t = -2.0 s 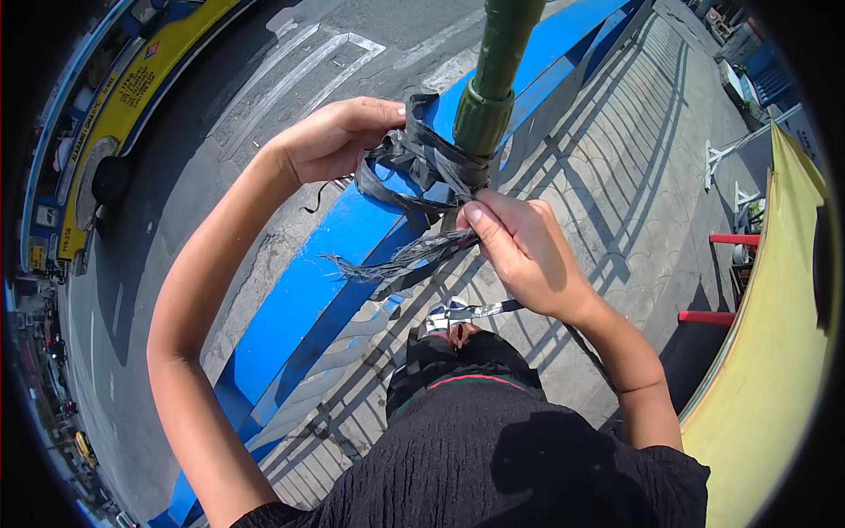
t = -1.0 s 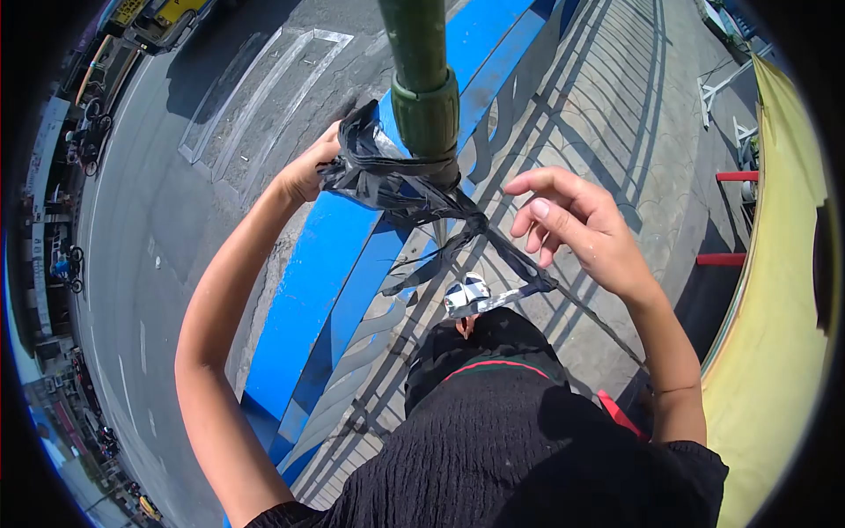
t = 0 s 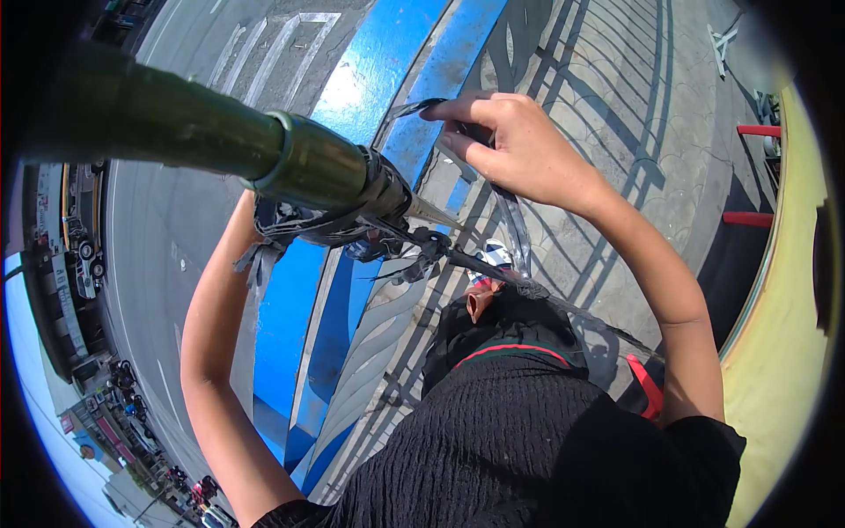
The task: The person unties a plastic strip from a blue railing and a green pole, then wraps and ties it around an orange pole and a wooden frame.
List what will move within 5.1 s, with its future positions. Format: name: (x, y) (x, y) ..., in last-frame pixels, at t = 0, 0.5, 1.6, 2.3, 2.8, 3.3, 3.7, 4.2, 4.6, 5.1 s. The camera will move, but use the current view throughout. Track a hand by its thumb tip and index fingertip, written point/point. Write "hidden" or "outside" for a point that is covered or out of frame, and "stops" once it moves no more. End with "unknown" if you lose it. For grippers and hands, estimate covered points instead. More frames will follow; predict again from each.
black plastic strip: (376, 222) (331, 162) (274, 174) (276, 218) (273, 266) (297, 296) (271, 335) (277, 401) (295, 438) (300, 514)
left hand: (293, 136)/(317, 132) (250, 157)/(271, 159) (252, 176)/(257, 145) (255, 274)/(229, 272) (250, 307)/(220, 311) (282, 373)/(281, 361) (253, 351)/(243, 345) (262, 351)/(256, 333) (278, 355)/(279, 338) (286, 433)/(268, 416)
right hand: (462, 137)/(438, 116) (427, 119)/(425, 118) (300, 172)/(274, 152) (331, 224)/(311, 213) (350, 284)/(355, 252) (342, 325)/(371, 317) (395, 413)/(374, 396) outside/(270, 452) unknown

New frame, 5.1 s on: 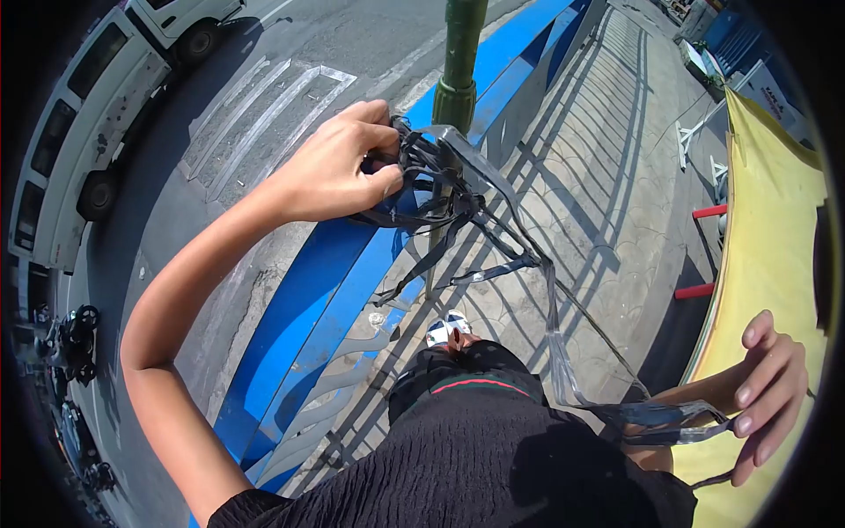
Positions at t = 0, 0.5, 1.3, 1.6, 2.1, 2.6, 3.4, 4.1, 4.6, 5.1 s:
black plastic strip: (449, 191) (318, 350) (234, 408) (248, 437) (269, 458) outside outside outside outside outside
left hand: (391, 177)/(364, 165) (279, 358)/(263, 341) (207, 399)/(216, 402) (210, 412)/(214, 417) (230, 413)/(234, 408) (237, 513)/(240, 513) outside outside outside outside
right hand: (730, 473)/(756, 437) (511, 425)/(481, 412) (252, 425)/(238, 418) (303, 458)/(264, 451) (327, 476)/(333, 481) outside outside outside outside outside

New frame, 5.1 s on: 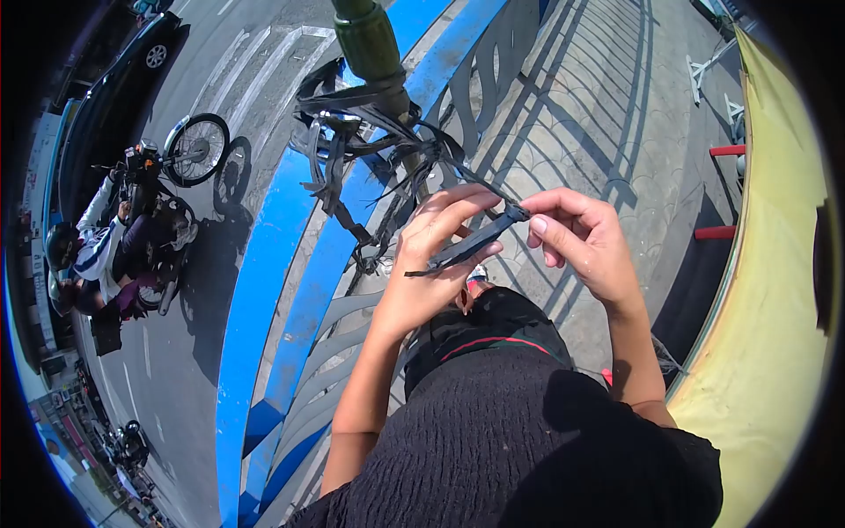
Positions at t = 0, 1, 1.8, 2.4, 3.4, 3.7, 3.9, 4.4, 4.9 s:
black plastic strip: (403, 152) (419, 235) (397, 145) (419, 97) (407, 101) (419, 100) (418, 98) (427, 88) (421, 89)
left hand: (489, 253)/(488, 199) (508, 310)/(503, 297) (483, 230)/(478, 237) (508, 178)/(505, 179) (483, 182)/(481, 190) (496, 186)/(488, 189) (479, 183)/(473, 196) (384, 141)/(417, 125) (450, 204)/(458, 202)
right hand: (534, 219)/(519, 211) (524, 324)/(528, 311) (515, 246)/(509, 220) (534, 168)/(531, 163) (524, 177)/(507, 149) (544, 138)/(528, 153) (534, 144)/(525, 159) (549, 110)/(528, 140) (545, 135)/(539, 151)

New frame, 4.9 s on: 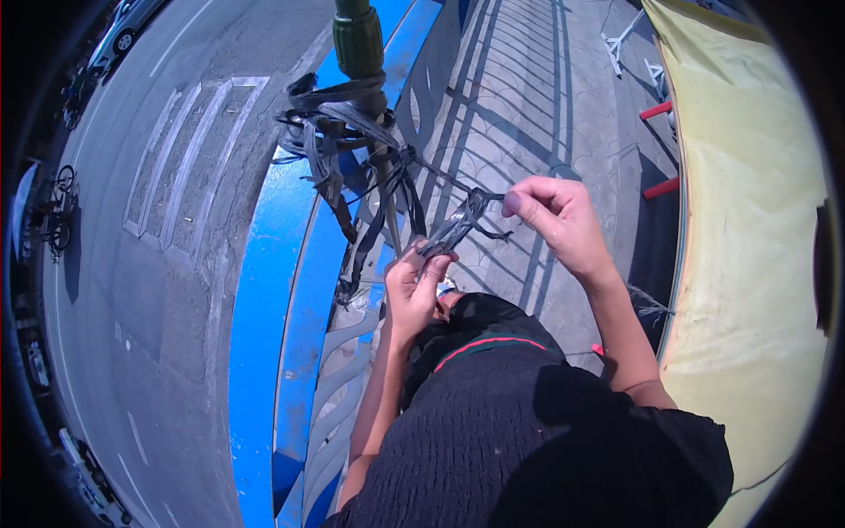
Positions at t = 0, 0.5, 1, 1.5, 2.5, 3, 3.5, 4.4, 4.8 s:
black plastic strip: (403, 165) (389, 139) (387, 211) (374, 154) (328, 147) (356, 171) (377, 154) (378, 125) (365, 140)
left hand: (443, 257)/(447, 253) (418, 309)/(422, 284) (348, 210)/(353, 154) (306, 154)/(329, 110) (300, 188)/(284, 125) (413, 229)/(423, 240) (447, 213)/(437, 214) (494, 157)/(520, 147) (344, 247)/(372, 220)
right hand: (512, 193)/(507, 204) (536, 166)/(531, 173) (431, 246)/(438, 246) (467, 177)/(447, 195) (246, 130)/(235, 144) (396, 123)/(389, 139) (399, 101)/(392, 128) (417, 88)/(420, 105) (449, 95)/(436, 121)

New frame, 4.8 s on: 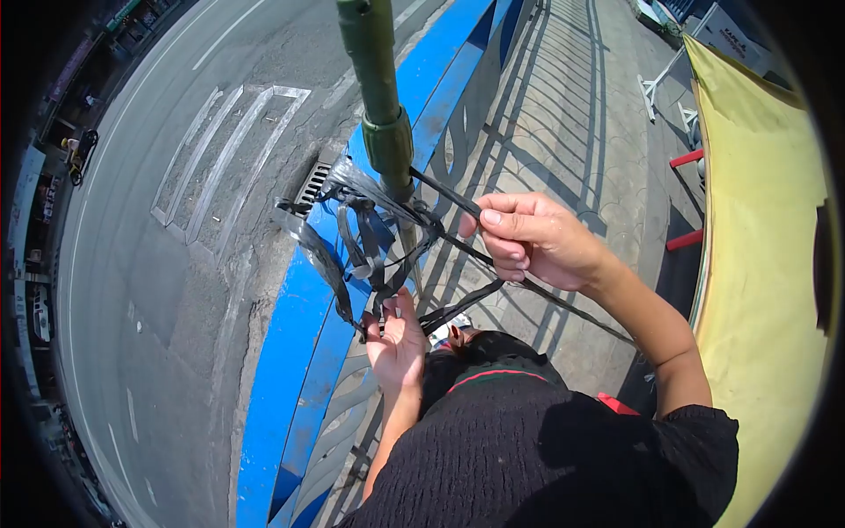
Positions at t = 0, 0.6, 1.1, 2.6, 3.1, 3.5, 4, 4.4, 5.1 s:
black plastic strip: (396, 224) (434, 230) (438, 230) (548, 185) (550, 125) (616, 97) (426, 192) (397, 180) (417, 184)
left hand: (368, 311)/(396, 290) (406, 360)/(410, 354) (398, 213)/(331, 164) (454, 204)/(449, 167) (467, 175)/(408, 79) unknown
right hand: (483, 214)/(468, 236) (523, 26)/(521, 18) (352, 127)/(338, 135) unknown

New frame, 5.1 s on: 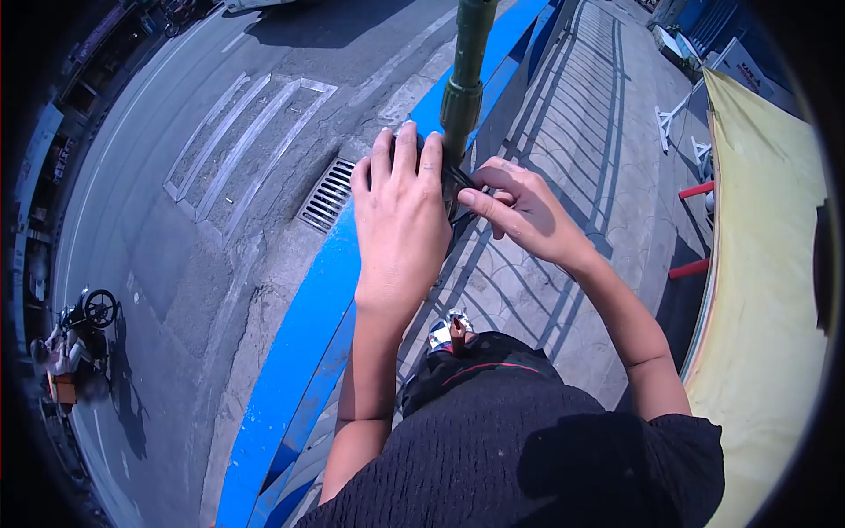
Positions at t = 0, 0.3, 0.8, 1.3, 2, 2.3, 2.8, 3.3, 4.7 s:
black plastic strip: (458, 187) (464, 193) (449, 170) (424, 163) (439, 174) (458, 161) (448, 156) (571, 182) (511, 156)
left hand: (422, 172)/(432, 134) (424, 162)/(430, 146) (401, 173)/(397, 135) (370, 175)/(369, 150) (378, 146)/(382, 117) (393, 132)/(415, 106) (542, 246)/(555, 221) (492, 128)/(507, 78) (456, 137)/(466, 126)
right hand: (471, 193)/(474, 195) (474, 156)/(471, 178) (422, 135)/(414, 140) (385, 86)/(388, 106) (415, 135)/(391, 127) (460, 137)/(450, 140) (481, 174)/(499, 180) (675, 314)/(598, 241) (535, 178)/(524, 167)

